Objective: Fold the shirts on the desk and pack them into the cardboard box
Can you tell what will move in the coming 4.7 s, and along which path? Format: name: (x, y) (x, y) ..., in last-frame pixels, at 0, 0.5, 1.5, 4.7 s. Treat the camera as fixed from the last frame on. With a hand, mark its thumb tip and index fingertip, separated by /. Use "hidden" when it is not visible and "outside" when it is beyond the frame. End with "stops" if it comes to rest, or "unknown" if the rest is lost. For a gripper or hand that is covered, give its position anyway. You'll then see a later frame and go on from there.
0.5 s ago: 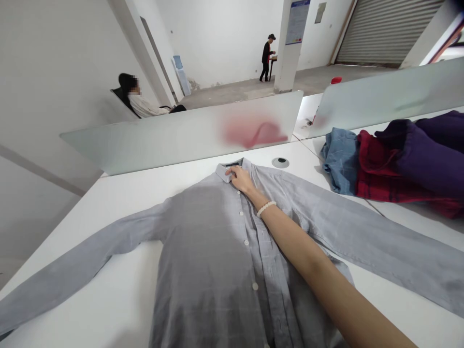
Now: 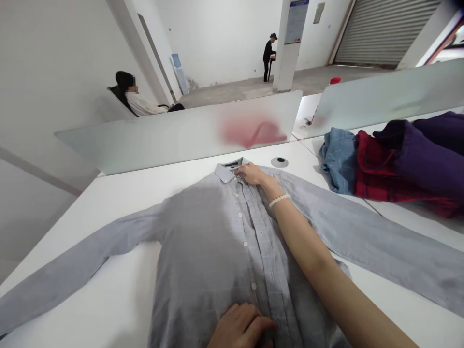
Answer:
light grey button-up shirt: (243, 261) (242, 262) (244, 262) (235, 273)
left hand: (270, 342)/(274, 326) outside/(283, 314) outside/(282, 313) outside
right hand: (245, 174)/(235, 175) (245, 178)/(236, 178) (234, 181)/(231, 175) outside

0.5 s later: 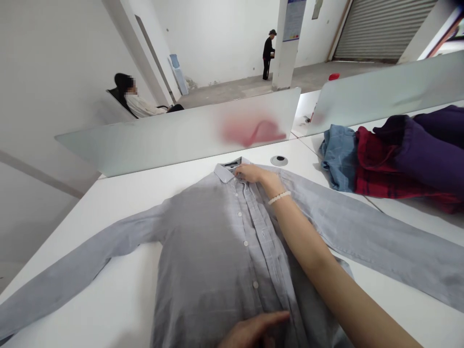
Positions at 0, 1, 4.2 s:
light grey button-up shirt: (243, 261) (245, 261) (236, 272)
left hand: outside/(284, 313) outside/(283, 312) outside
right hand: (245, 177)/(236, 177) (234, 180)/(231, 175) outside

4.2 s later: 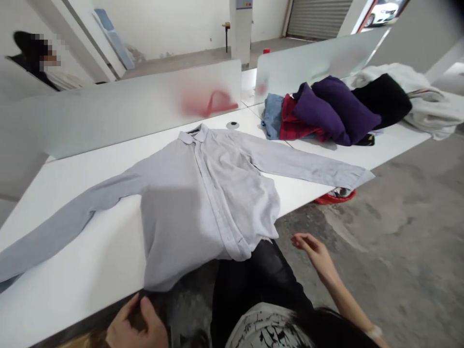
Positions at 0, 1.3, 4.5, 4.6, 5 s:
light grey button-up shirt: (203, 198) (209, 195) (219, 198) (218, 198) (208, 200)
left hand: (147, 298)/(136, 282) (221, 228)/(218, 211) outside outside (165, 231)/(170, 205)
right hand: (295, 236)/(293, 233) (284, 242)/(271, 254) (198, 262)/(183, 249) (198, 261)/(183, 248) (249, 186)/(226, 187)

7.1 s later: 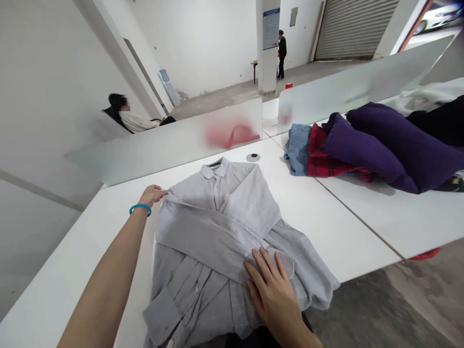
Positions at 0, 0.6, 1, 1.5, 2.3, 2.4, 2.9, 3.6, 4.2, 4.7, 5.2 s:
light grey button-up shirt: (221, 246) (222, 244) (222, 240) (222, 235) (225, 234) (225, 234) (225, 236) (228, 243) (229, 254) (236, 297) (219, 213)
right hand: (251, 278)/(245, 264) (269, 280)/(260, 261) (278, 272)/(273, 253) (283, 221)/(272, 209) (296, 211)/(291, 204) (296, 209)/(291, 204) (313, 264)/(316, 260) (339, 311)/(326, 310) outside outside (274, 173)/(261, 166)

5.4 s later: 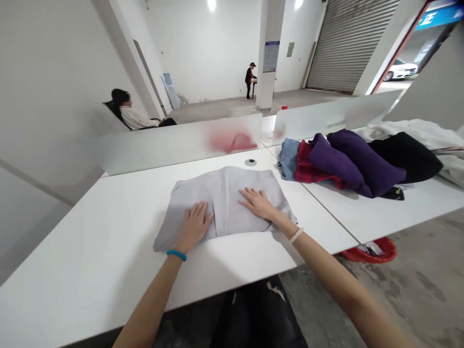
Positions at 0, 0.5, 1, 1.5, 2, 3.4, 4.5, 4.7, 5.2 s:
light grey button-up shirt: (225, 203) (223, 205) (226, 205) (226, 222) (228, 236) (233, 240) (192, 252) (194, 252) (205, 274)
left hand: (210, 211)/(205, 201) (192, 247)/(186, 226) (162, 255)/(175, 243) (152, 287)/(168, 270) (172, 317)/(178, 297) (240, 241)/(241, 228) (146, 261)/(148, 250) (179, 215)/(174, 206) (189, 225)/(185, 225)
right hand: (242, 196)/(240, 188) (275, 225)/(273, 207) (294, 226)/(283, 213) (315, 237)/(299, 225) (325, 277)/(317, 278) (300, 235)/(302, 231) (240, 273)/(230, 263) (244, 281)/(246, 255) (258, 293)/(258, 287)

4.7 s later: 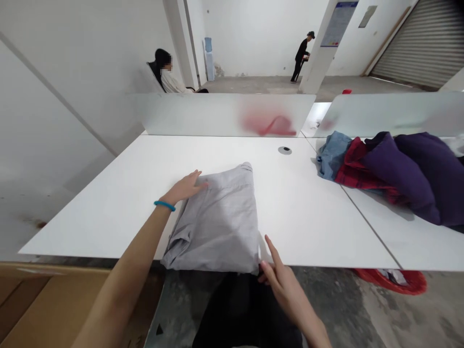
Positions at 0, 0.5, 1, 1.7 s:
light grey button-up shirt: (218, 220) (225, 242) (227, 250) (104, 280)
left hand: (207, 184)/(202, 175) (215, 195)/(209, 194) (214, 202)/(215, 198) (14, 235)/(50, 218)
right hand: (261, 261)/(265, 238) (273, 276)/(270, 270) (270, 281)/(264, 264) (179, 287)/(183, 262)

